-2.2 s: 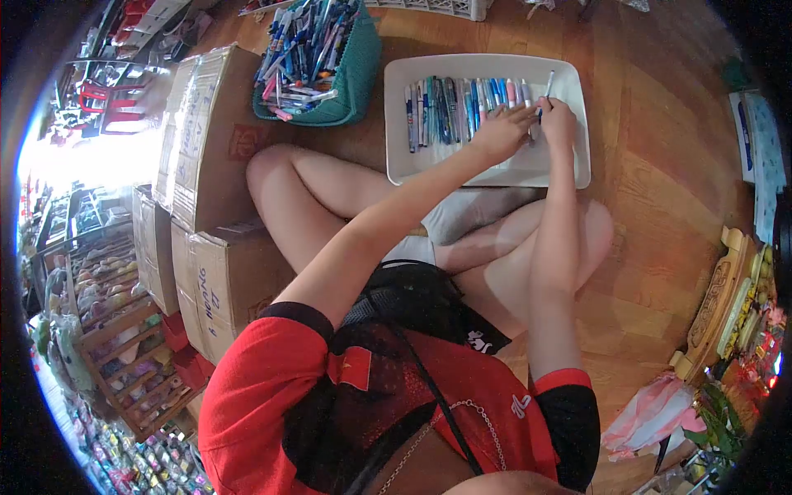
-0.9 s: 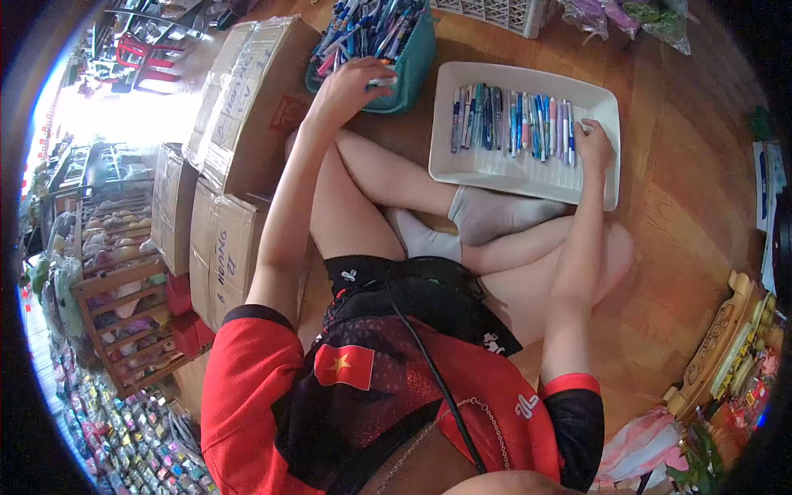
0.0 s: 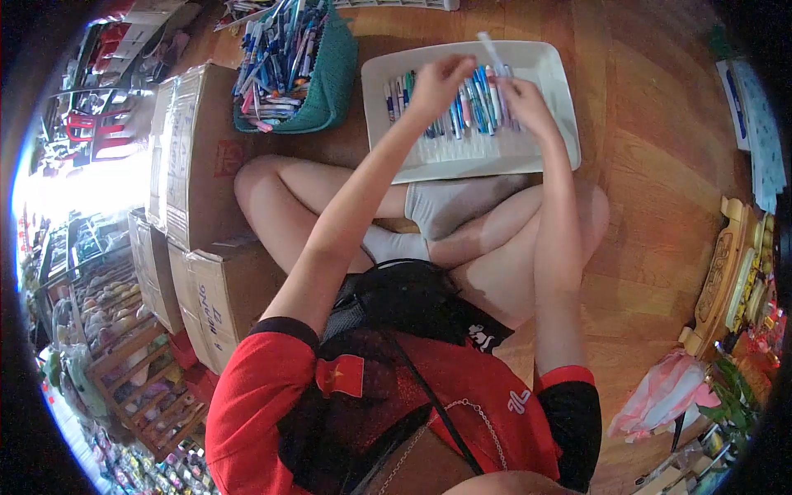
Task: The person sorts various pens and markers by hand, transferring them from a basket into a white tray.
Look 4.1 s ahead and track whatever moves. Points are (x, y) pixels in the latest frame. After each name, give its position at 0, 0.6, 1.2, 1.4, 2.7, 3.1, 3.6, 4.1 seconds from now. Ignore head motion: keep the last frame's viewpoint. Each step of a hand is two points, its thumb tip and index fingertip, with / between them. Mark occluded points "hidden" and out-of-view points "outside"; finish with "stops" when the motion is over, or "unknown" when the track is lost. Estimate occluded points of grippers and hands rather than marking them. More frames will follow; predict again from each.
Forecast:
white and lavender pen: (496, 62) (516, 95) (520, 98) (519, 97) (519, 97) hidden hidden hidden
white and blue pen: hidden hidden hidden hidden (243, 50) (372, 108) (390, 101) hidden
bunch of assorted pens: (455, 103) (455, 103) (455, 103) (455, 103) (455, 103) (455, 103) (441, 101) (426, 109)
left hand: (477, 74)/(475, 66) (487, 123)/(489, 97) (480, 117)/(487, 97) (351, 67)/(361, 50) (257, 65)/(250, 69) (377, 132)/(376, 124) (419, 125)/(404, 122) (456, 153)/(452, 149)
right hand: (498, 80)/(495, 90) (518, 95)/(528, 97) (523, 99)/(530, 100) (527, 91)/(533, 94) (521, 87)/(535, 89) (495, 85)/(524, 87) (470, 86)/(500, 80) (406, 113)/(442, 70)

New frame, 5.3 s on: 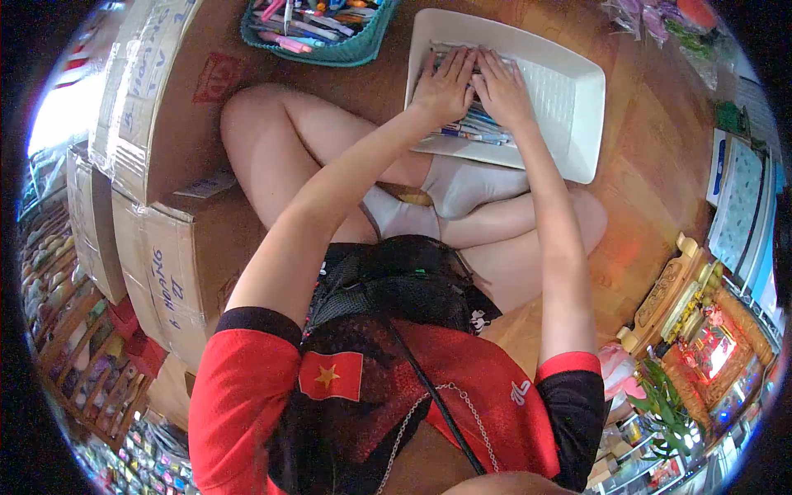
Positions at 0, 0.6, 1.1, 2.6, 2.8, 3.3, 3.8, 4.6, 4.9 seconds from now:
bunch of assorted pens: (470, 97) (470, 95) (473, 93) (469, 94) (469, 94) (469, 94) (469, 94) (467, 76) (468, 75)
bunch of light blue and pink pens: hidden hidden (483, 98) (497, 89) (494, 84) (330, 13) outside (341, 10) (342, 11)
pale blue pen: hidden hidden hidden (559, 108) (558, 105) (367, 11) hidden hidden hidden
left hand: (472, 91)/(470, 57) (469, 83)/(468, 55) (474, 120)/(479, 82) (481, 108)/(484, 81) (522, 102)/(509, 91) (378, 21)/(377, 16) (346, 20)/outside (351, 9)/outside (352, 8)/outside
right hand: (477, 78)/(482, 52) (479, 74)/(482, 55) (512, 141)/(520, 111) (556, 125)/(559, 120) (548, 123)/(546, 114) (438, 114)/(438, 93) (512, 136)/(510, 124) (448, 97)/(436, 68) (449, 114)/(433, 87)

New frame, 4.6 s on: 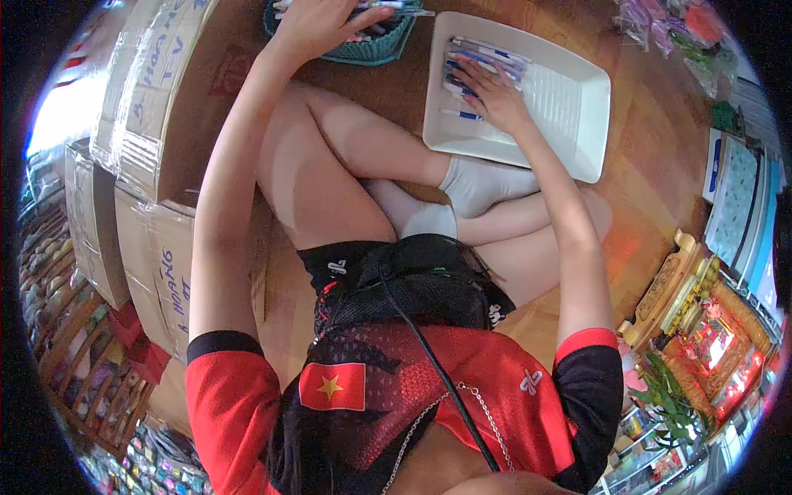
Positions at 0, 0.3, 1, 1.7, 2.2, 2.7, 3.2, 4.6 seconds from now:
right hand: (465, 98)/(455, 70) (466, 115)/(452, 88) (469, 91)/(466, 59) (481, 72)/(486, 43) (513, 65)/(524, 52) (488, 64)/(497, 43) (484, 65)/(495, 45) (484, 118)/(489, 91)

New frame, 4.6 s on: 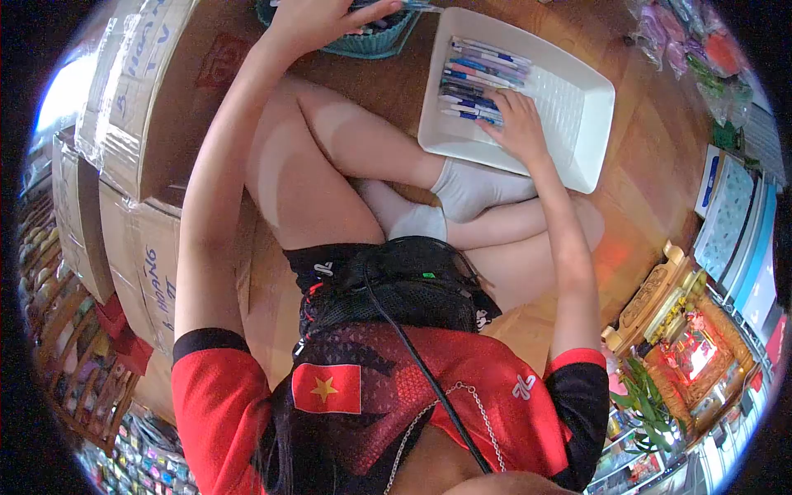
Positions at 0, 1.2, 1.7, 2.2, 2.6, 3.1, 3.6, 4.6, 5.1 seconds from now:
bunch of light blue and pink pens: (387, 5) (353, 1) stops
white pen with blue grip: hidden outside outside (481, 137) (469, 138) stops
few dark blue pens: hidden hidden hidden hidden hidden hidden outside outside (517, 86)
left hand: (398, 1)/outside (261, 39)/(254, 30) (258, 37)/(253, 26) (453, 119)/(456, 112) (453, 121)/(458, 116) (457, 120)/(459, 119) (471, 126)/(471, 120) (473, 118)/(475, 114) (453, 68)/(465, 60)
right hand: (482, 120)/(490, 93) outside outside (496, 144)/(501, 136) (494, 142)/(495, 130) (496, 61)/(498, 54) outside outside (573, 116)/(582, 102)

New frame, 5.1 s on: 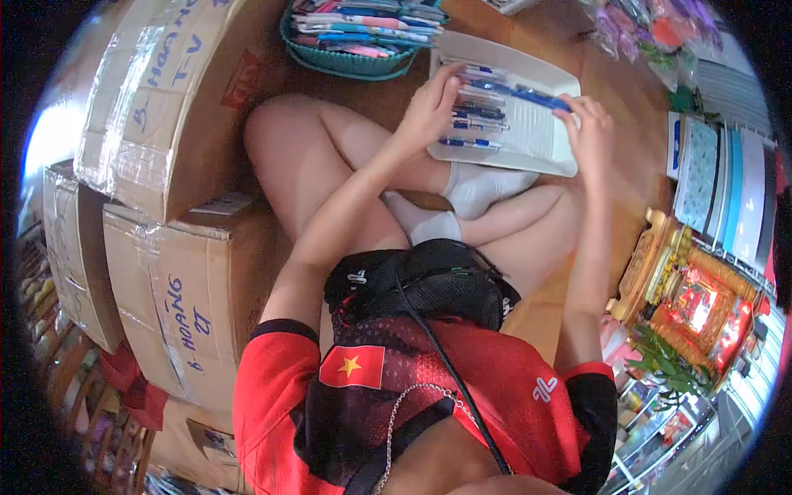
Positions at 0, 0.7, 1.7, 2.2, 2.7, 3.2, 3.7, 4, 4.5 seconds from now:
few dark blue pens: (515, 93) (488, 127) (476, 126) (472, 127) (474, 126) (473, 124) (481, 126) stops
left hand: (459, 83)/(465, 76) (457, 131)/(454, 130) (456, 124)/(454, 120) (449, 117)/(450, 116) (462, 137)/(467, 107) (453, 123)/(449, 101) (456, 118)/(451, 104) (467, 117)/(467, 108) (464, 115)/(466, 107)
right hand: (556, 111)/(561, 98) (508, 136)/(507, 129) (486, 129)/(489, 129) (483, 128)/(486, 124) (482, 113)/(490, 95) (492, 91)/(504, 88) (526, 66)/(533, 62) outside outside

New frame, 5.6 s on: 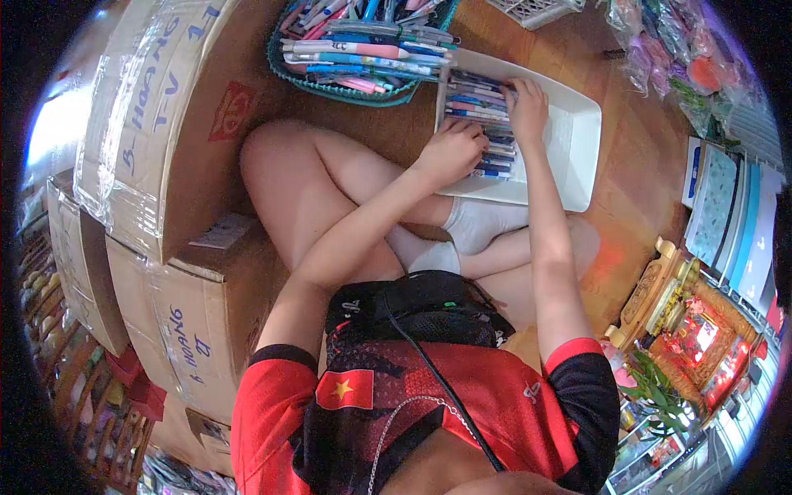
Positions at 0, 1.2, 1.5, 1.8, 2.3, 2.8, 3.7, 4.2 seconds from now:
translucent teal pen: (369, 27) (379, 24) (376, 22) (514, 37) (543, 109) (546, 106) (569, 121) (569, 121)
left hand: (478, 153)/(480, 148) (472, 142)/(479, 136) (474, 143)/(481, 138) (468, 141)/(475, 131) (503, 123)/(508, 92) (504, 125)/(509, 95) (414, 53)/(423, 35) (378, 75)/(389, 46)
right hand: (505, 89)/(511, 81) (393, 30)/(396, 17) (395, 31)/(396, 15) (518, 50)/(517, 32) (558, 119)/(556, 113) (558, 111)/(562, 105) (586, 142)/(582, 134) (581, 137)/(576, 131)

